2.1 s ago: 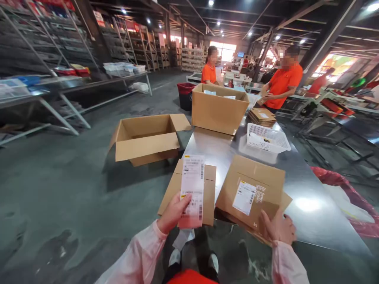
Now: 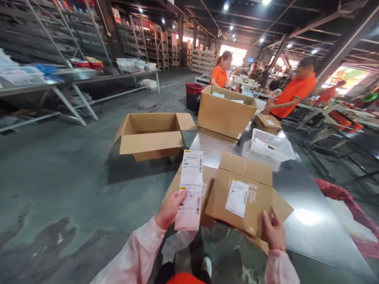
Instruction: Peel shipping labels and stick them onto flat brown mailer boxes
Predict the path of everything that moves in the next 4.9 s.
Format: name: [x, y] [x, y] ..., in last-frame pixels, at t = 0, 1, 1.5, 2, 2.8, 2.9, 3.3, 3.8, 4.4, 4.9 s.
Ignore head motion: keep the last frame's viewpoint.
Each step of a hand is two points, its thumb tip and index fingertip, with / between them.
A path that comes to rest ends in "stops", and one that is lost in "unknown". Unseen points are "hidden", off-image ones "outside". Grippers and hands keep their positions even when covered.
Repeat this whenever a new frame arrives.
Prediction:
strip of shipping labels on backing paper: [190, 191] [180, 221] [164, 221] [183, 191] [186, 225] [186, 224] [177, 226] [169, 214] [170, 187] [188, 200]
flat brown mailer box: [242, 196] [254, 207] [254, 207] [254, 207] hidden hidden hidden hidden hidden hidden
flat brown mailer box: [204, 189] [204, 189] [204, 189] [211, 186] [255, 204] stops
flat brown mailer box: hidden hidden hidden hidden [191, 188] [191, 188] [191, 188] [191, 188] [195, 192] [222, 193]
left hand: [188, 190]/[193, 191] [183, 219]/[182, 219] [162, 212]/[166, 218] [182, 186]/[185, 191] [187, 212]/[187, 213] [186, 211]/[186, 214] [172, 235]/[172, 241] [170, 198]/[171, 197] [172, 178]/[170, 177] [188, 189]/[189, 186]
right hand: [259, 210]/[266, 206] [192, 187]/[193, 189] [179, 228]/[176, 213] [224, 206]/[231, 197] [188, 209]/[189, 209] [188, 209]/[188, 209] [193, 180]/[197, 179] [197, 217]/[198, 207] [200, 214]/[203, 204] [244, 204]/[247, 202]

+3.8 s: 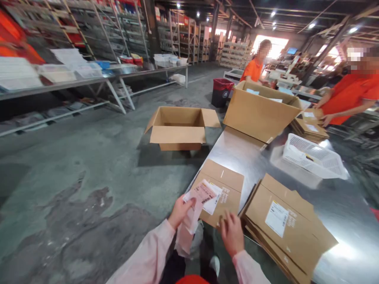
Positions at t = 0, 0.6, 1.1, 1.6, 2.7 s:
strip of shipping labels on backing paper: [192, 213] [195, 185] [215, 205] [224, 251] [184, 226]
flat brown mailer box: [218, 193] [218, 195] [248, 204] [281, 222] [281, 222]
left hand: [195, 197]/[195, 196] [198, 177]/[195, 175] [217, 193]/[216, 190] [229, 232]/[226, 221] [186, 202]/[188, 206]
right hand: [219, 223]/[220, 212] [222, 220]/[225, 210] [277, 224]/[279, 222] [235, 230]/[231, 221] [197, 226]/[199, 207]

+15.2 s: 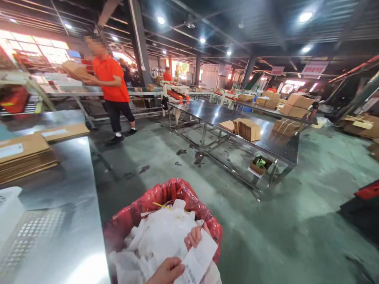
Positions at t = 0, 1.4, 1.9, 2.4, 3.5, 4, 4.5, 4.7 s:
white label slip: [198, 259] outside outside hidden hidden hidden hidden hidden
left hand: [186, 265]/[180, 273] outside unknown
right hand: [205, 223]/[192, 242] outside unknown

